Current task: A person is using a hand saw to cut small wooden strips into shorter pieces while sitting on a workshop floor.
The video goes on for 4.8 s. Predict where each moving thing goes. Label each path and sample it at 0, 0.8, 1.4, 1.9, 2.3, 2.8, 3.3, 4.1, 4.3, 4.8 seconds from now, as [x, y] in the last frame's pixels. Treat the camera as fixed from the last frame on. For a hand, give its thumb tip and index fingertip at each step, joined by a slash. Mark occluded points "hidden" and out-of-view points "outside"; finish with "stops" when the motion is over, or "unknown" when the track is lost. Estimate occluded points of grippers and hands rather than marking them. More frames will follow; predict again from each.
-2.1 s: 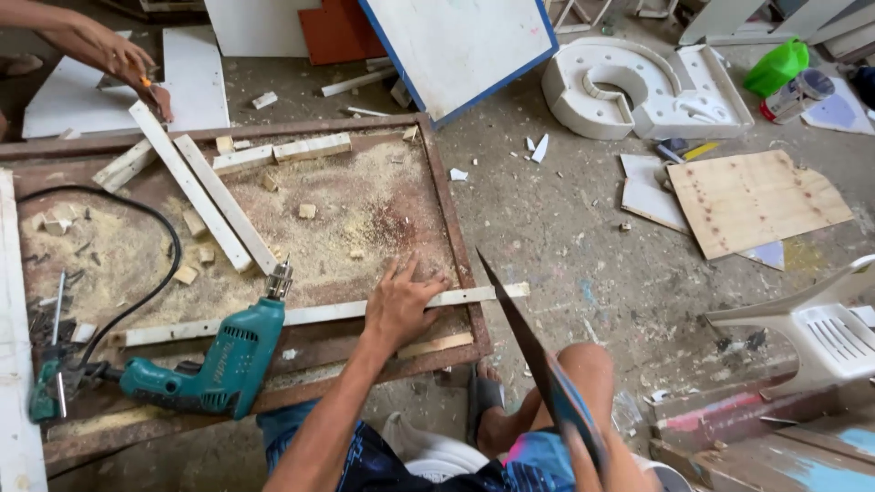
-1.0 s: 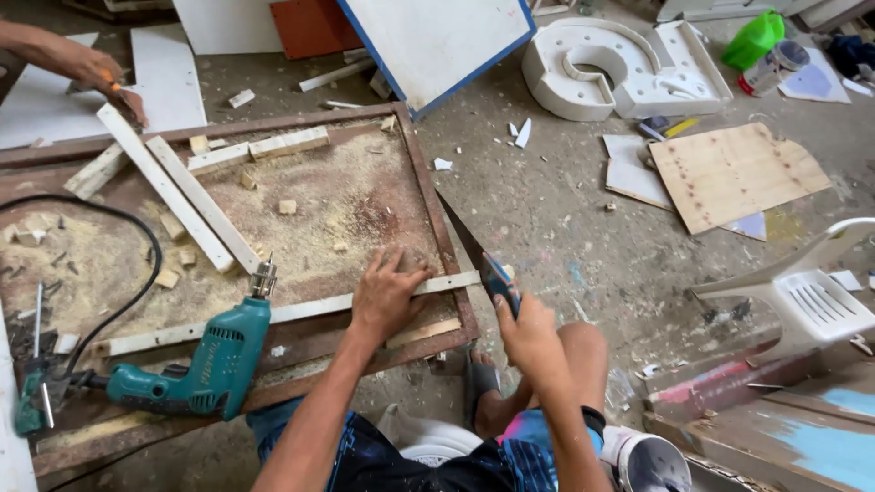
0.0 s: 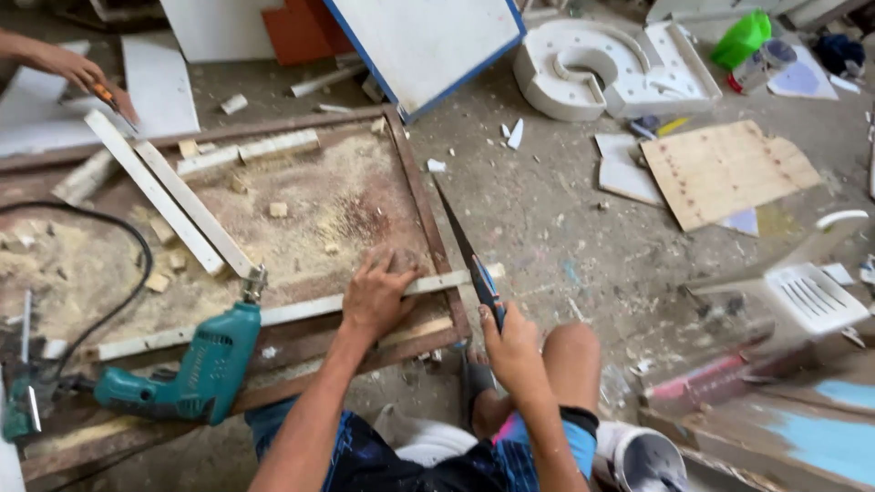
hand saw with blue handle: [473, 262] [466, 267] [468, 259] [469, 258] [467, 264] [466, 259] [462, 258] [522, 364] [521, 358] [507, 320]
left hand: [423, 293]/[419, 271] [417, 296]/[410, 274] [419, 289]/[414, 271] [432, 296]/[415, 274] [431, 263]/[420, 280] [423, 253]/[421, 281] [421, 243]/[414, 272] [422, 237]/[417, 265] [441, 241]/[423, 273] [449, 257]/[433, 280]
right hand: [484, 311]/[493, 323] [488, 303]/[492, 327] [484, 331]/[486, 338] [484, 329]/[486, 338] [483, 326]/[487, 340] [480, 331]/[479, 345] [478, 334]/[480, 350] [574, 474]/[594, 448] [573, 466]/[570, 416] [548, 397]/[545, 344]

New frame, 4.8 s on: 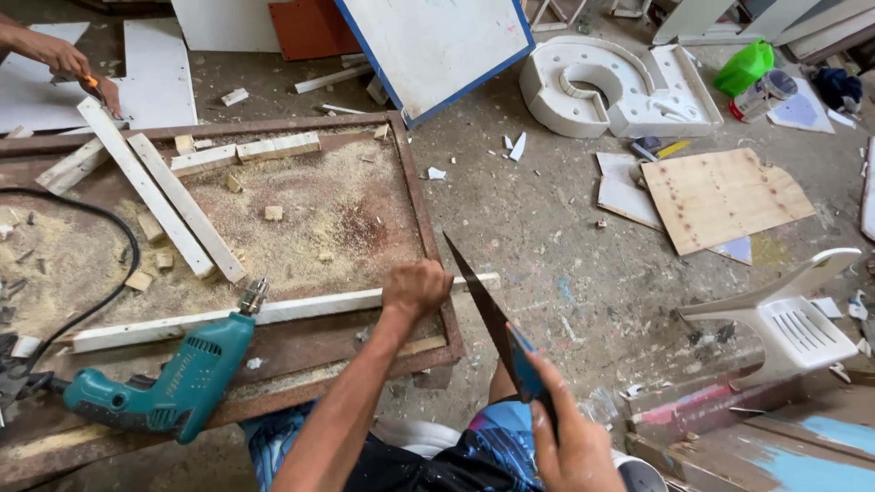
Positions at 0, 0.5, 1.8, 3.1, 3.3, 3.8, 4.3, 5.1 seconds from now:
hand saw with blue handle: [503, 335] [530, 389] [474, 299] [471, 289] [482, 324] [461, 275] [476, 322] [456, 274]
left hand: [446, 266]/[429, 289] [437, 259]/[424, 282] [431, 258]/[421, 283] [428, 264]/[421, 279] [429, 265]/[421, 280] [429, 275]/[420, 282] [424, 266]/[415, 280] [426, 272]/[416, 285]
right hand: [544, 416]/[542, 361] outside/[574, 456] [494, 372]/[500, 325] [485, 359]/[488, 315] [503, 424]/[512, 377] [489, 345]/[489, 300] [505, 427]/[512, 384] [477, 361]/[483, 319]

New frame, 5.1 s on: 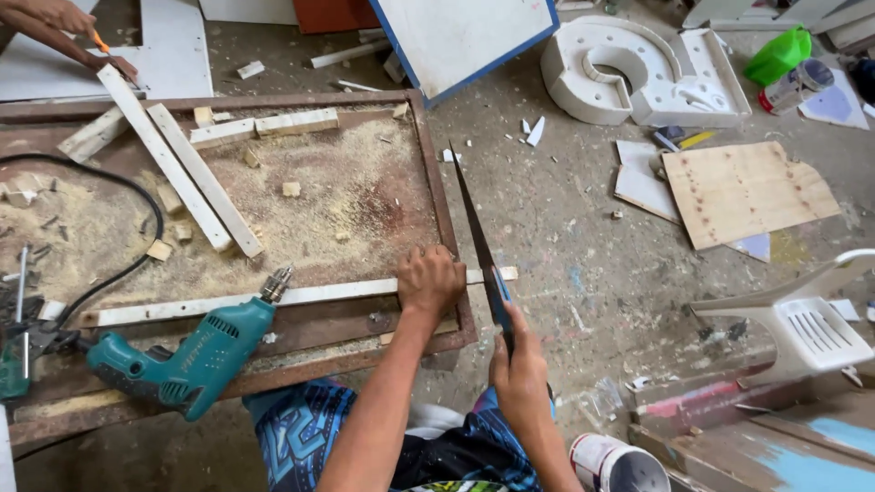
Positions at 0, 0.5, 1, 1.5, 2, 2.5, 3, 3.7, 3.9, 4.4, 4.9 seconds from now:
hand saw with blue handle: [488, 264] [538, 364] [491, 265] [536, 360] [499, 309] [486, 271] [507, 349] [482, 261] [499, 320] [475, 298] [536, 314]
long white wooden strip: [306, 294] [300, 301] [306, 294] [300, 297] [304, 298] [300, 301] [297, 297] [298, 300] [305, 302] [289, 299] [282, 301]
right hand: [504, 351]/[513, 310] [584, 460]/[591, 404] [507, 354]/[514, 311] [561, 428]/[570, 371] [514, 403]/[528, 357] [505, 346]/[509, 306] [525, 464]/[539, 416] [500, 323]/[503, 281] [518, 401]/[529, 354] [488, 320]/[493, 289] [563, 364]/[564, 351]

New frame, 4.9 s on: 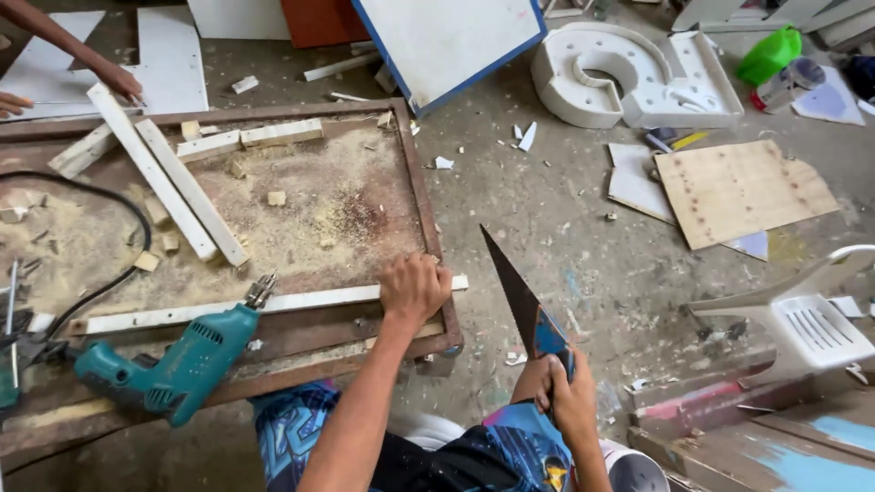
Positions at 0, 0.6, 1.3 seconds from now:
hand saw with blue handle: [526, 312] [520, 338] [513, 338]
long white wooden strip: [275, 303] [287, 301] [326, 229]
left hand: [437, 263]/[426, 280] [403, 286]/[407, 271] [442, 200]/[426, 185]
right hand: [553, 360]/[555, 348] [537, 395]/[539, 405] [530, 392]/[535, 399]

